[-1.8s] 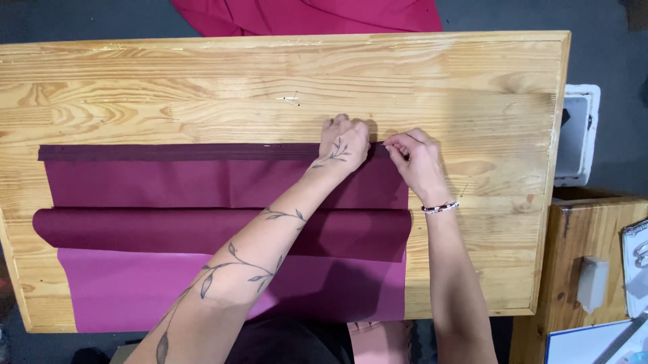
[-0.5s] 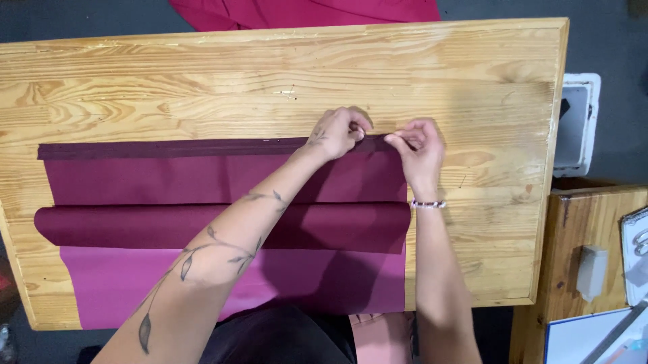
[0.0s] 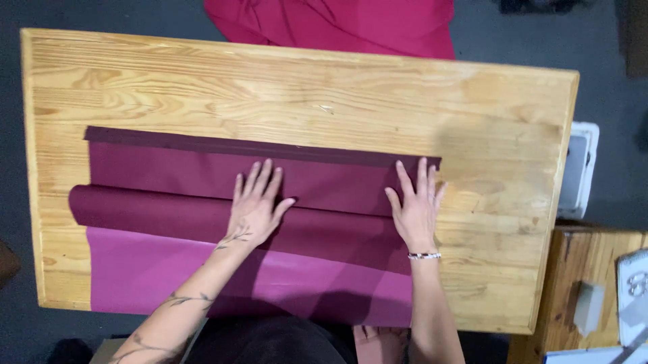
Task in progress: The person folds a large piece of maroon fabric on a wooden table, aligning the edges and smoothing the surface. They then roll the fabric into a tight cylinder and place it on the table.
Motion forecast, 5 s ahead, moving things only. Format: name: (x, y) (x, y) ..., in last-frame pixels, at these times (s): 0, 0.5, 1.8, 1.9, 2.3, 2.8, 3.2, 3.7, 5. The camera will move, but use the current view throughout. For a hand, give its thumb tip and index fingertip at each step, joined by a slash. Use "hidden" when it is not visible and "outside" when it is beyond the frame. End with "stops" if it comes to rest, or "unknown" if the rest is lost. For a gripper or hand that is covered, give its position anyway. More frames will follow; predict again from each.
maroon fabric panel with zipper edge: (248, 176) (248, 176) (248, 176) (248, 176) (203, 174) (210, 175) (270, 173) (284, 169) (195, 202)
dark maroon zipper half: (261, 153) (261, 153) (261, 153) (261, 153) (249, 147) (228, 148) (187, 146) outside (267, 218)
dark maroon zipper half: (261, 146) (261, 146) (261, 146) (261, 146) (249, 140) (239, 139) (290, 141) (303, 141) (263, 146)
left hand: (293, 199)/(282, 170) (256, 192)/(254, 181) (424, 175)/(423, 178) (375, 195)/(365, 204) (302, 197)/(301, 199) (286, 153)/(288, 171) (126, 148)/(124, 162) outside (114, 237)/(86, 238)
right hand: (388, 186)/(399, 162) (438, 168)/(448, 168) (345, 203)/(349, 197) (388, 190)/(394, 186) (394, 161)/(398, 160) (348, 183)/(354, 170) (367, 161)/(372, 149) (366, 163)/(367, 162) (402, 223)/(393, 207)

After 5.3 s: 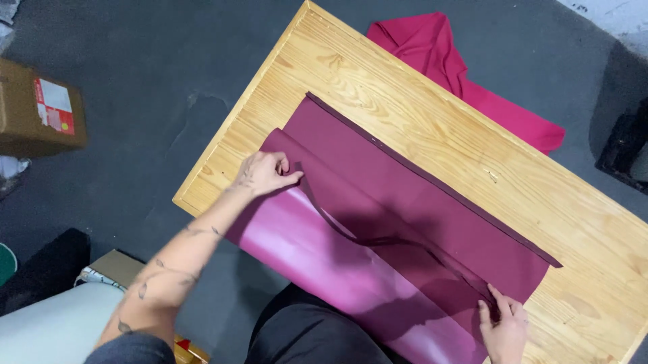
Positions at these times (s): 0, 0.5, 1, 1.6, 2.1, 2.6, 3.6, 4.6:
maroon fabric panel with shiny backing: (354, 263) (354, 263) (354, 263) (354, 263) (359, 259) (375, 272) (350, 352) outside
dark maroon zipper half: (390, 241) (376, 254) (374, 254) (366, 245) (378, 211) (418, 219) outside outside
left hand: (298, 175)/(283, 176) (298, 172)/(286, 165) (295, 160)/(289, 161) (276, 151)/(267, 146) (262, 164)/(260, 156) (296, 232)/(288, 238) (285, 252)/(305, 191) (299, 271)/(337, 231)
right hand: (483, 302)/(492, 286) (457, 305)/(480, 295) (404, 285)/(411, 268) (407, 276)/(408, 272) (427, 273)/(434, 265) (303, 233)/(298, 238) outside outside

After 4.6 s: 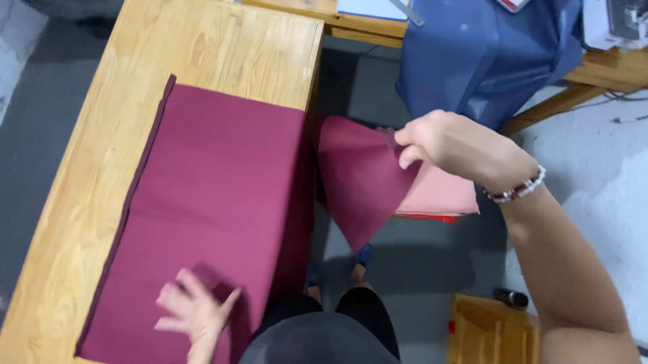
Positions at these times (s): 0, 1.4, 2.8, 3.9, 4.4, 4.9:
maroon fabric panel with shiny backing: (362, 177) (492, 279) (473, 260) (310, 191) (260, 165) (265, 191)
dark maroon zipper half: (390, 136) (527, 253) (467, 249) (320, 189) (236, 183) (233, 210)
left hand: (243, 289)/(186, 273) (422, 258)/(425, 239) (348, 286)/(345, 293) (280, 338)/(289, 333) (244, 310)/(257, 306) (245, 302)/(261, 295)
right hand: (404, 156)/(423, 158) outside (622, 213)/(621, 212) (359, 45)/(359, 46) (249, 37)/(239, 36) (224, 111)/(224, 105)

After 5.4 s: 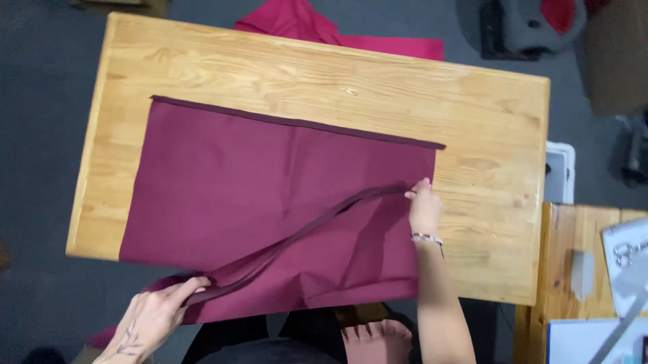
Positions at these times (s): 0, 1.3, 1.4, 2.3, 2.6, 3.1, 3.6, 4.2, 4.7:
maroon fabric panel with shiny backing: (329, 265) (292, 196) (293, 193) (293, 183) stops
dark maroon zipper half: (299, 234) (304, 113) (298, 109) (292, 140) (304, 119) stops
left hand: (184, 303)/(204, 275) (219, 107)/(210, 108) (228, 104)/(215, 107) (200, 118)/(196, 122) (257, 115)/(243, 88) (419, 159)/(429, 145) (427, 163)/(435, 144) stops
right hand: (413, 189)/(414, 188) (426, 145)/(433, 144) (423, 148)/(430, 142) (425, 146)/(439, 134) (440, 143)/(447, 140) (431, 155)/(432, 147) (466, 166)/(473, 162) (473, 180)/(478, 184) (466, 171)/(467, 165)

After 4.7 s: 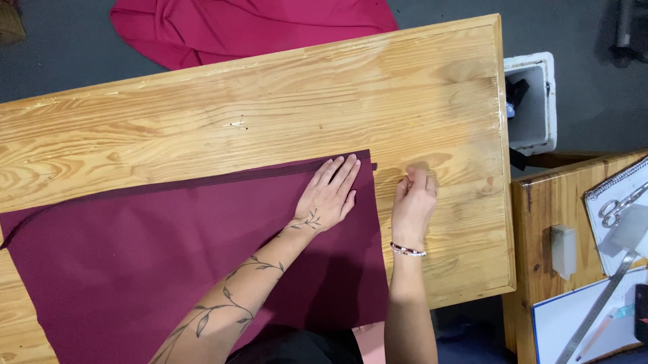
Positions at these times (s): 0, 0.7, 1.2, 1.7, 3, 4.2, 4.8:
dark maroon zipper half: (184, 185) (184, 185) (184, 185) (187, 183) (195, 185) stops
left hand: (355, 192)/(360, 163) (351, 195)/(358, 163) (346, 203)/(357, 166) (344, 155)/(338, 143) (348, 171)/(355, 162) (350, 175)/(360, 164) (352, 178)/(363, 171)
right hand: (409, 180)/(408, 173) (370, 159)/(374, 157) (362, 157)/(364, 159) (361, 157)/(362, 163) (367, 164)/(369, 162) stops

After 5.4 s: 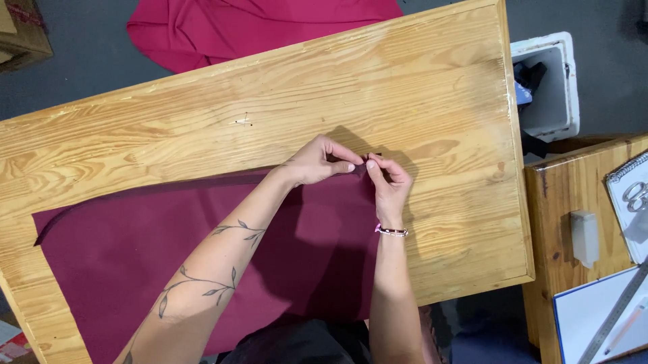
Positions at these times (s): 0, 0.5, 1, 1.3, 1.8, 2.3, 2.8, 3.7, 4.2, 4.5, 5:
dark maroon zipper half: (206, 181) (198, 183) (186, 184) stops
left hand: (354, 168)/(365, 161) (338, 163)/(346, 148) (271, 176)/(272, 159) (267, 168)/(267, 161) (262, 169)/(262, 160) (260, 169)/(260, 161) (260, 168)/(261, 160) (258, 171)/(261, 163) stops
right hand: (368, 161)/(370, 161) (370, 151)/(382, 138) (347, 163)/(346, 150) (346, 167)/(348, 148) (347, 166)/(351, 146) (347, 167)/(351, 148) (348, 168)/(352, 149) (269, 140)/(263, 128) (278, 173)/(277, 168) (279, 173)/(278, 167) (275, 171)/(272, 167)

